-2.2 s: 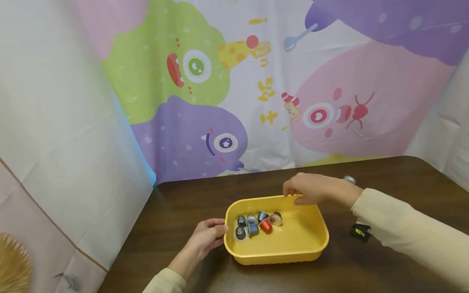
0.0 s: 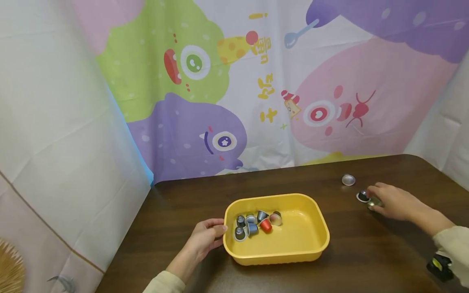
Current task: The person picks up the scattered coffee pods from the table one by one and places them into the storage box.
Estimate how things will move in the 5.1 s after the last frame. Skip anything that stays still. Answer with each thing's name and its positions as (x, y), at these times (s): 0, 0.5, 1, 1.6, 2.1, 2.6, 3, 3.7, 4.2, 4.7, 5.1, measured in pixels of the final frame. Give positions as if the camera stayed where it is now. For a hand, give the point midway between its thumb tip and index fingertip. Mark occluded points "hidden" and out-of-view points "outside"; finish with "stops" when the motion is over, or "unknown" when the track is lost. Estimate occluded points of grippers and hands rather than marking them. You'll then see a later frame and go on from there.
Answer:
metallic green coffee pod: (374, 202) (373, 205) (369, 205) (357, 207) (351, 205) (343, 205) (339, 204) (329, 205) (320, 206) (310, 207) (302, 207)
right hand: (359, 201) (357, 203) (354, 204) (344, 205) (339, 204) (331, 204) (327, 205) (319, 206) (309, 208) (303, 208) (298, 208)

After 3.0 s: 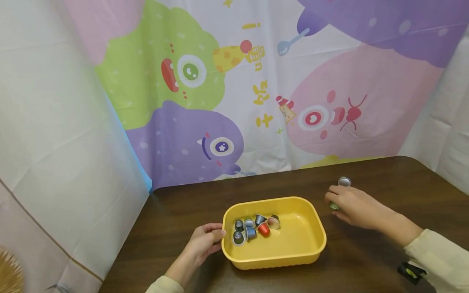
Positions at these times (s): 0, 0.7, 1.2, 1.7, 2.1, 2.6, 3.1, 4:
metallic green coffee pod: (334, 206) (325, 207) (316, 208) (306, 209) (299, 209) (287, 211) hidden hidden
right hand: (323, 206) (315, 208) (306, 210) (299, 210) (294, 211) (284, 213) (276, 213) (266, 220)

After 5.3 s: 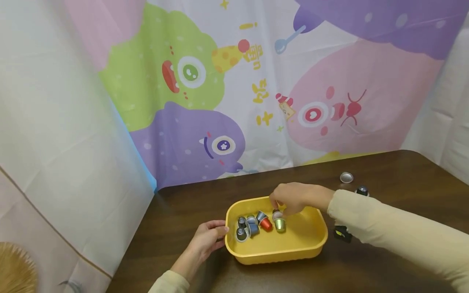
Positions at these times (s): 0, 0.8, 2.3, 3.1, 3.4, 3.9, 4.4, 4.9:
right hand: (276, 209) (293, 187) (335, 185) (343, 189) (345, 191) (349, 193) (348, 196) (344, 199)

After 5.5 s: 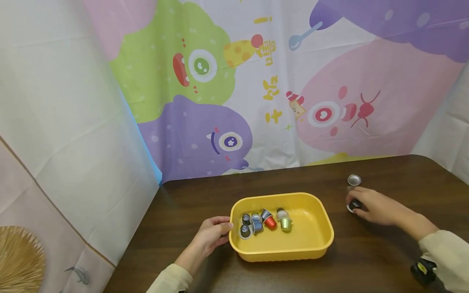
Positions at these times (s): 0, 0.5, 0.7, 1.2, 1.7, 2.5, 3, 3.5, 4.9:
black coffee pod: (354, 204) (349, 207) (346, 208) (342, 210) (337, 210) (315, 206) (291, 211) (272, 217) (264, 236)
right hand: (342, 205) (336, 207) (334, 208) (331, 211) (327, 210) (306, 206) (287, 208) (271, 215) (259, 231)

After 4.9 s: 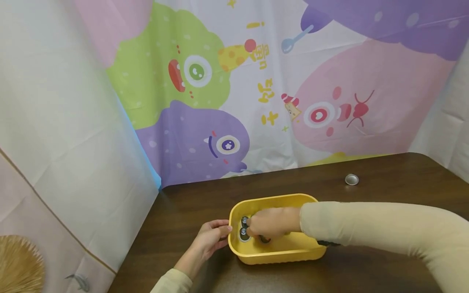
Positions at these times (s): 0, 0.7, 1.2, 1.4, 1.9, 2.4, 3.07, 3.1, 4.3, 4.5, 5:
silver coffee pod: (352, 179) (352, 179) (352, 179) (352, 179) (352, 179) (352, 179) (347, 178) (347, 178) (334, 185) (332, 186) (329, 188)
right hand: (258, 233) (259, 207) (277, 185) (292, 178) (322, 170) (338, 174) (339, 177) (338, 177) (325, 187) (323, 187) (319, 189)

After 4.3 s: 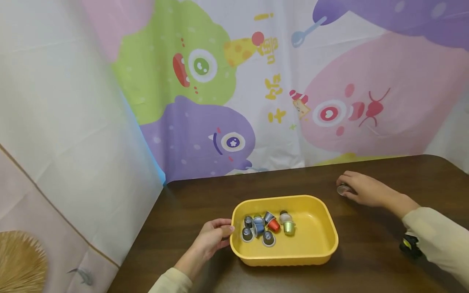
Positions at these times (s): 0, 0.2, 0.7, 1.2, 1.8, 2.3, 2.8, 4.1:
silver coffee pod: (343, 190) (341, 191) (338, 194) (334, 198) (320, 203) (303, 212) (289, 218) (278, 239)
right hand: (333, 189) (330, 190) (326, 192) (321, 196) (309, 201) (297, 210) (283, 212) (277, 227)

